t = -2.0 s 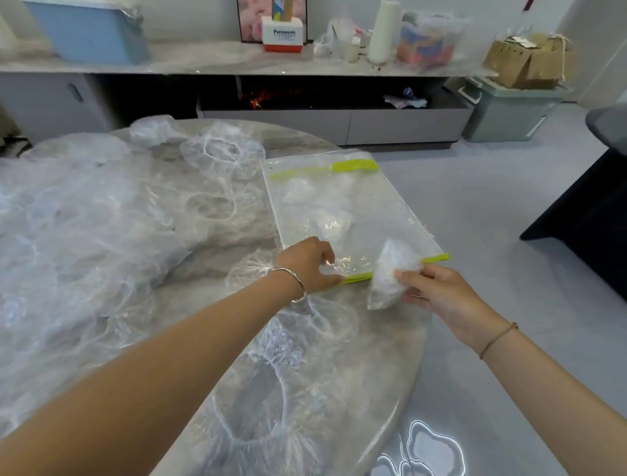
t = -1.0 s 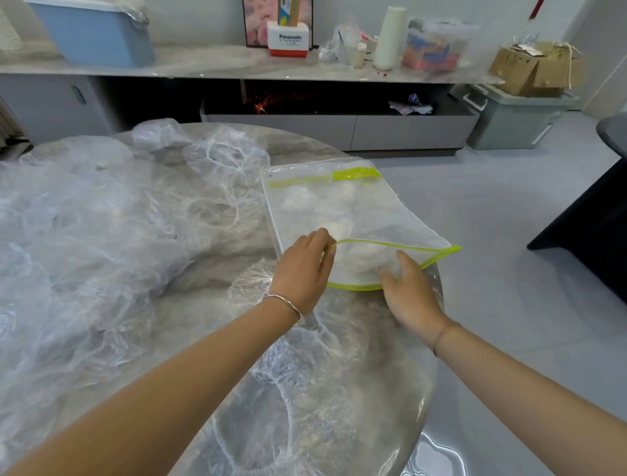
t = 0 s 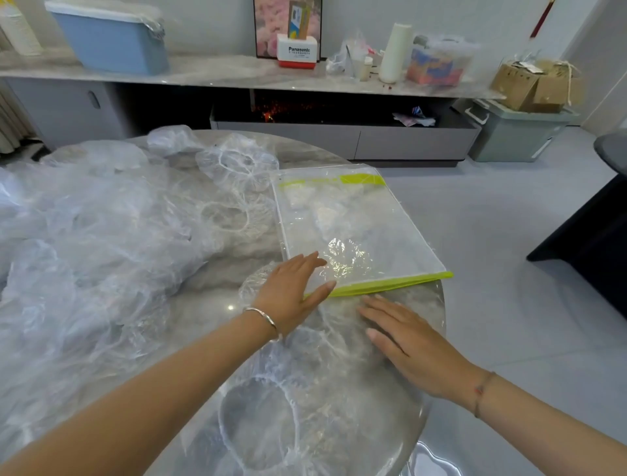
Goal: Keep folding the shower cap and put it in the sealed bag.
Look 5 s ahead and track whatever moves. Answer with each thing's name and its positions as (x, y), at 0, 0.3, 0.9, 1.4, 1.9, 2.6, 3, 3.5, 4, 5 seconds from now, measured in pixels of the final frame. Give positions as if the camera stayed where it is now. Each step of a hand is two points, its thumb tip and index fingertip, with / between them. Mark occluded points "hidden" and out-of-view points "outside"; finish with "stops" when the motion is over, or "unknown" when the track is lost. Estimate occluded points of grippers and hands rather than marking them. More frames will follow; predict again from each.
clear plastic shower cap: (269, 417) (269, 417) (229, 399) (227, 390) (218, 370) (218, 383) (214, 390) (259, 421) (259, 367) (252, 400)
left hand: (334, 282)/(327, 263) (252, 383)/(256, 314) (125, 474)/(161, 422) outside/(143, 458) (97, 449)/(95, 474) outside/(161, 426) outside/(149, 425) outside/(205, 443) (185, 440)/(157, 454) outside/(199, 442)
right hand: (367, 335)/(353, 303) (307, 429)/(287, 368) outside/(208, 459) (230, 475)/(210, 467) (213, 434)/(213, 458) outside/(169, 423) outside/(172, 416) outside/(211, 462) (248, 421)/(276, 463) (217, 474)/(221, 453)

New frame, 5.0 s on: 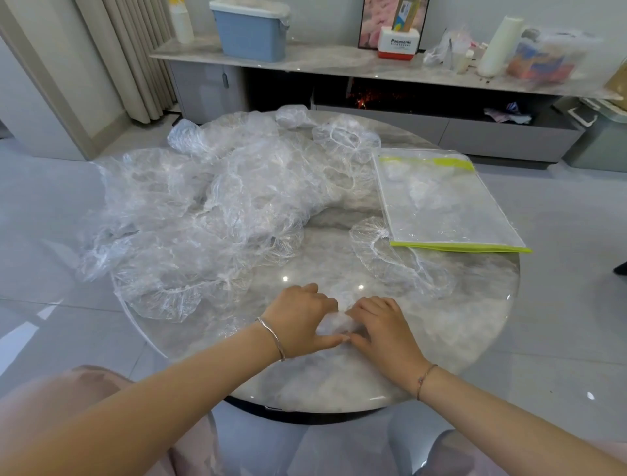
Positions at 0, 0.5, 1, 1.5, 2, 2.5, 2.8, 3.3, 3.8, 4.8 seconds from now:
clear plastic shower cap: (338, 322) (336, 306) (337, 302) (417, 245) (483, 249) (476, 254) (479, 253) (458, 234) (434, 201) hidden
clear plastic shower cap: (395, 255) (395, 255) (395, 255) (395, 255) (395, 255) (395, 255) (395, 255) (395, 255) (395, 255) (363, 269)
left hand: (349, 329)/(333, 309) (327, 315)/(322, 282) (328, 306)/(326, 291) (409, 235)/(417, 249) (432, 243)/(429, 229) (427, 243)/(422, 235) (422, 228)/(417, 230) (432, 214)/(427, 219) (434, 218)/(431, 225) (359, 297)/(341, 268)
right hand: (344, 329)/(344, 321) (346, 310)/(365, 314) (347, 312)/(356, 289) (427, 239)/(421, 233) (489, 240)/(486, 252) (482, 246)/(482, 241) (487, 245)/(495, 242) (439, 248)/(436, 231) (419, 218)/(422, 199) (394, 306)/(385, 293)

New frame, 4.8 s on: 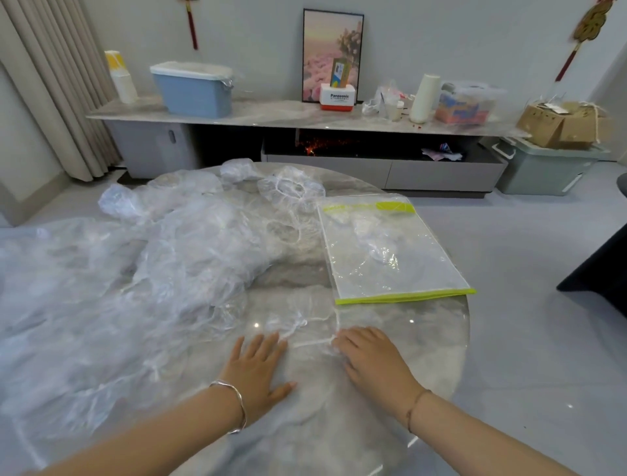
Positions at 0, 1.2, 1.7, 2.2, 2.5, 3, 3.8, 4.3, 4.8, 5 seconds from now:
clear plastic shower cap: (309, 334) (287, 366) (282, 350) (286, 348) (276, 367) (289, 360) (272, 350) (274, 351) (284, 368) (289, 356)
left hand: (299, 377)/(287, 334) (235, 418)/(253, 394) (242, 333)/(231, 347) (261, 363)/(264, 351) (261, 351)/(270, 341) (274, 378)/(293, 355) (264, 356)/(255, 339) (265, 372)/(276, 331) (250, 376)/(278, 360) (256, 386)/(273, 359)
right hand: (346, 373)/(335, 358) (325, 377)/(320, 385) (316, 353)/(328, 318) (301, 380)/(291, 345) (292, 387)/(288, 368) (307, 423)/(296, 392) (271, 352)/(277, 318) (280, 373)/(279, 330) (296, 391)/(296, 382) (302, 370)/(304, 381)

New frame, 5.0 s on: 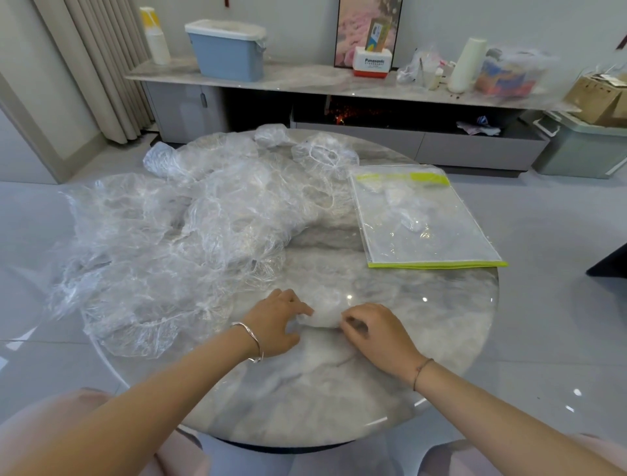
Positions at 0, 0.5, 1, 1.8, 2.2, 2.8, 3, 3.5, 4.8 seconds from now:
clear plastic shower cap: (327, 307) (330, 307) (373, 286) (445, 280) (468, 246) (409, 261) (408, 226) hidden hidden
left hand: (299, 329)/(313, 308) (320, 312)/(304, 295) (369, 275)/(366, 268) (404, 262)/(397, 250) (402, 241)/(397, 245) (406, 249)/(401, 254) (410, 249)/(405, 255) (407, 257)/(398, 257) (315, 392)/(314, 319)
right hand: (341, 318)/(342, 328) (336, 313)/(343, 295) (378, 275)/(366, 275) (449, 272)/(447, 264) (478, 248)/(475, 247) (422, 274)/(408, 253) (410, 240)/(395, 230) (433, 295)/(412, 280) (384, 357)/(343, 331)

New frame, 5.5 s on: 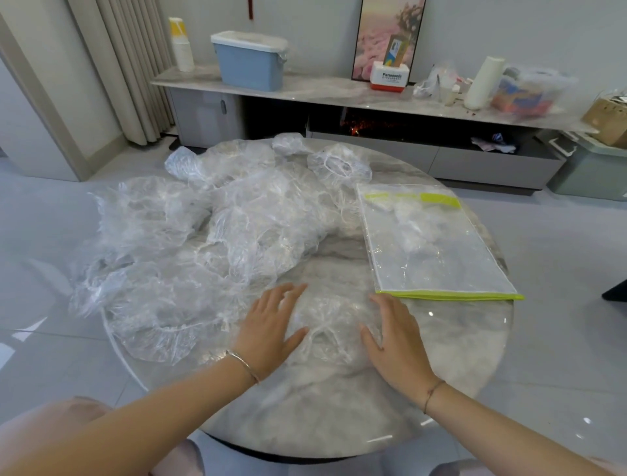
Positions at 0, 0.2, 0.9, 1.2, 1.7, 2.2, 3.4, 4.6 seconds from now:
clear plastic shower cap: (331, 329) (329, 328) (325, 330) (332, 334) (331, 312) (312, 310) (319, 324) (399, 296)
left hand: (310, 321)/(304, 283) (316, 341)/(317, 310) (311, 332)/(317, 316) (317, 338)/(331, 319) (323, 331)/(315, 311) (303, 320)/(298, 286) (314, 328)/(300, 319) (391, 292)/(387, 297)
right hand: (361, 324)/(365, 301) (345, 348)/(337, 308) (344, 349)/(341, 342) (335, 391)/(330, 352) (349, 309)/(357, 315) (319, 334)/(313, 306) (335, 331)/(337, 318) (412, 299)/(402, 297)

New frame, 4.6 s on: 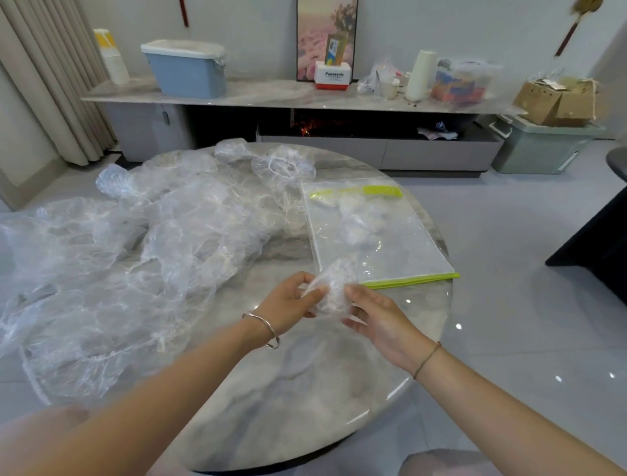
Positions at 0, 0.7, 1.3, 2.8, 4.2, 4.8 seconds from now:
clear plastic shower cap: (334, 290) (399, 290) (385, 260) (366, 241) hidden hidden
clear plastic shower cap: hidden hidden hidden hidden (265, 302) (278, 309)
left hand: (326, 286)/(324, 291) (358, 279)/(348, 267) (351, 250)/(342, 255) (345, 269)/(351, 272) (277, 359)/(284, 313) (274, 339)/(260, 284)
right hand: (343, 290)/(337, 290) (407, 282)/(414, 285) (397, 277)/(387, 272) (358, 255)/(358, 241) (299, 329)/(294, 287) (304, 295)/(295, 297)

